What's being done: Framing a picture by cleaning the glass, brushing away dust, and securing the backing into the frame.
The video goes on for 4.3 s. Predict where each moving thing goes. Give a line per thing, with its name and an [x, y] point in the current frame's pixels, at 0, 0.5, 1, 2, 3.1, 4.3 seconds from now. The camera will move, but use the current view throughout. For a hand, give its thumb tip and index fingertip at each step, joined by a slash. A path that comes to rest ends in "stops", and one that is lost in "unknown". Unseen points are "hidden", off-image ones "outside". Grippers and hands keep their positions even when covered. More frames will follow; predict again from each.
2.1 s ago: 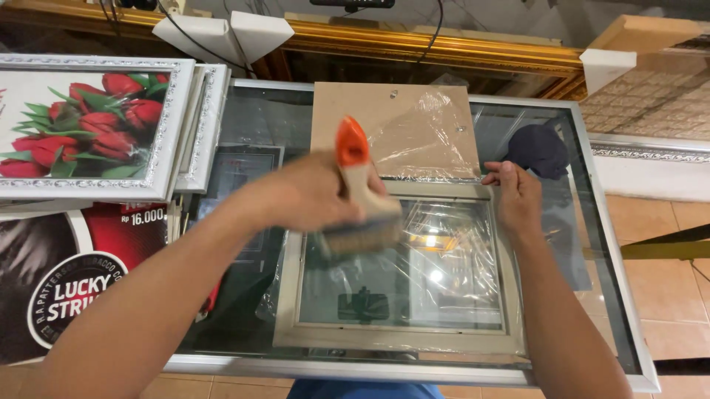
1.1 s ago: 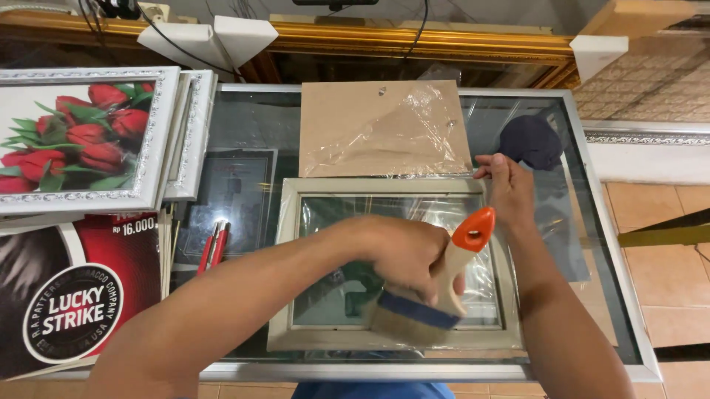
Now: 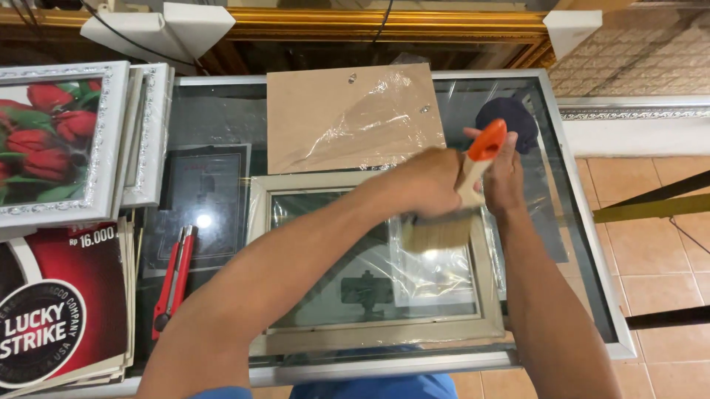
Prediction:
wide paintbrush with orange-tipped handle: [460, 197] [397, 172] [233, 189] [211, 245] [335, 189] [286, 241]
left hand: [467, 211]/[458, 197] [396, 170]/[395, 163] [241, 197]/[246, 173] [237, 254]/[228, 217] [349, 191]/[349, 175] [311, 241]/[308, 215]
right hand: [516, 134]/[468, 133] [470, 150]/[462, 145] [469, 152]/[461, 148] [473, 152]/[466, 148] [513, 137]/[472, 138] [516, 135]/[471, 139]

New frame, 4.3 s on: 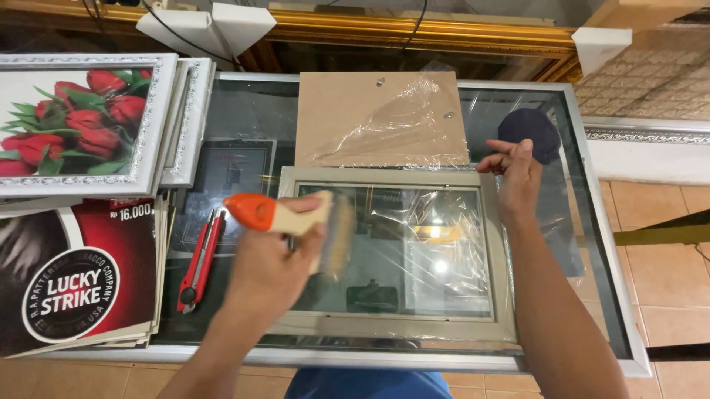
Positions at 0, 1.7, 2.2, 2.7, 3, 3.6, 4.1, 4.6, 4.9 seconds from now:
wide paintbrush with orange-tipped handle: [305, 223] [561, 216] [571, 230] stops
Lucky Strike printed picture sheet: [61, 275] [61, 275] [191, 279] [299, 283] [399, 245] [431, 217] [395, 254] stops
right hand: [532, 142]/[487, 145] [542, 221]/[595, 208] [570, 230]/[599, 205] [461, 319]/[447, 275] [539, 285]/[535, 269] [549, 266]/[550, 241] [479, 273]/[487, 243] [417, 266]/[427, 212] [413, 272]/[426, 213]

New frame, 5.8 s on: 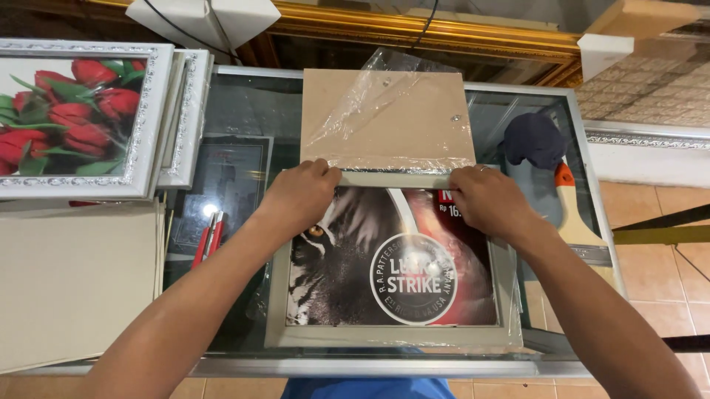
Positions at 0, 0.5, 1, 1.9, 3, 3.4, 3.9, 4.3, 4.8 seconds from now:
left hand: [323, 181]/[326, 181] [331, 185]/[329, 187] [294, 246]/[278, 246] [332, 330]/[327, 327] [327, 217]/[324, 214] [309, 282]/[315, 282] [299, 320]/[305, 319] [409, 357]/[398, 293] [410, 347]/[402, 305]
right hand: [456, 191]/[457, 187] [451, 189]/[456, 189] [488, 249]/[500, 253] [459, 333]/[452, 318] [448, 257]/[452, 221] [424, 185]/[431, 156] [494, 320]/[485, 313] [427, 151]/[426, 117] [406, 120]/[411, 65]

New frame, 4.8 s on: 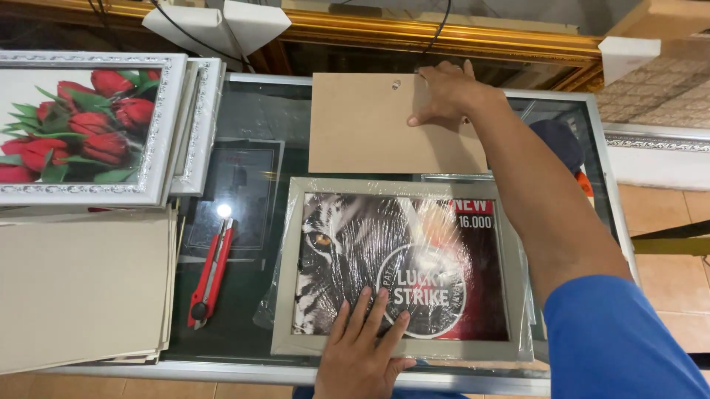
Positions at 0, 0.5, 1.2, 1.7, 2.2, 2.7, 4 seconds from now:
brown backing board with metal hangers: [397, 123] [415, 186] [402, 274] [400, 265] [402, 261] [398, 260] [404, 262]
left hand: [415, 360]/[408, 316] [412, 359]/[406, 319] [408, 356]/[400, 333] [339, 338]/[304, 291] [329, 324]/[301, 278] [326, 323]/[307, 279] [298, 232]/[292, 232]
right hand: [416, 126]/[422, 71] [480, 124]/[493, 134] [447, 345]/[411, 293] [448, 339]/[476, 276] [452, 327]/[481, 275] [447, 330]/[472, 277] [509, 243]/[518, 247]

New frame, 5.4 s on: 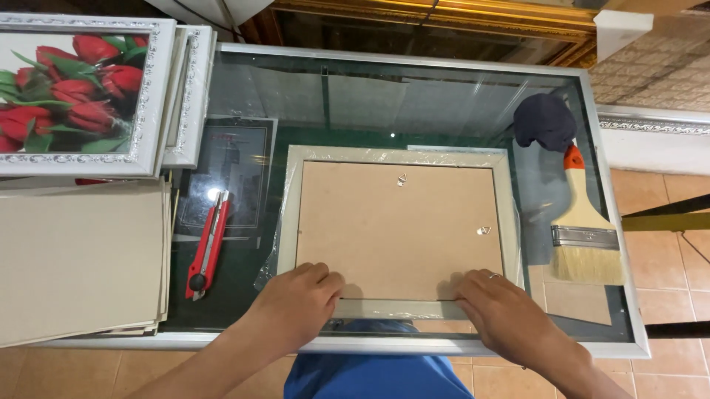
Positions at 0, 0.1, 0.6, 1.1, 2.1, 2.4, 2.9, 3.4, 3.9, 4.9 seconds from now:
plastic-wrapped white picture frame with beige back: [399, 231] [399, 231] [399, 231] [399, 231] [399, 231] [400, 232] [411, 211] [406, 254] [393, 247] [380, 266]
Lucky Strike printed picture sheet: hidden hidden hidden hidden hidden hidden [410, 198] [406, 253] [393, 246] [380, 260]
left hand: [336, 296]/[336, 289] [337, 296]/[337, 293] [332, 297]/[327, 307] [293, 230]/[288, 235] [341, 157]/[342, 157] [309, 207]/[276, 198] [277, 186]/[222, 180] [251, 219]/[243, 248] [239, 214]/[237, 244] [247, 222]/[208, 226]
right hand: [462, 304]/[457, 295] [468, 305]/[464, 299] [463, 304]/[467, 304] [500, 237]/[514, 246] [462, 166]/[459, 164] [481, 223]/[520, 216] [569, 198]/[609, 215] [535, 242]/[575, 250] [542, 250]/[533, 249] [650, 301]/[563, 198]

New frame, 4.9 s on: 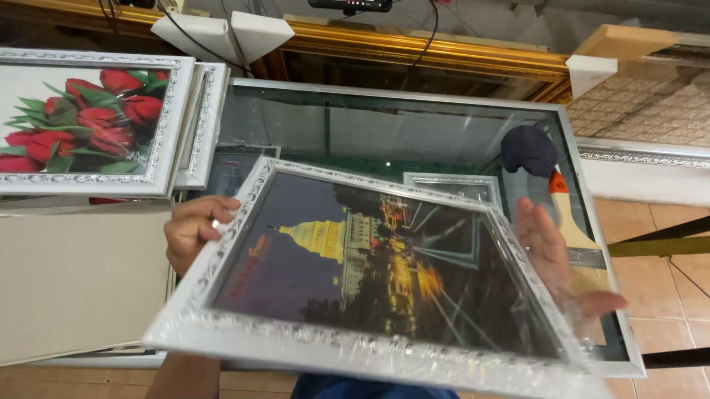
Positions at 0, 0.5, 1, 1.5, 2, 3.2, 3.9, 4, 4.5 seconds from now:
plastic-wrapped white picture frame with beige back: [372, 272] [503, 260] [489, 342] outside [466, 234] [460, 236] stops
brown backing board with metal hangers: hidden [503, 260] [490, 349] outside [466, 234] [460, 236] stops
white framed red tulip picture: [75, 121] [75, 121] [75, 121] [75, 121] [75, 121] [75, 121] [60, 117] stops
left hand: [246, 232]/[209, 236] [374, 158]/[365, 142] [390, 160]/[370, 128] [391, 159]/[370, 128] [390, 157]/[370, 129] [372, 155]/[366, 142] outside outside [10, 155]/[11, 161]
right hand: [615, 299]/[538, 208] [658, 334]/[635, 328] unknown

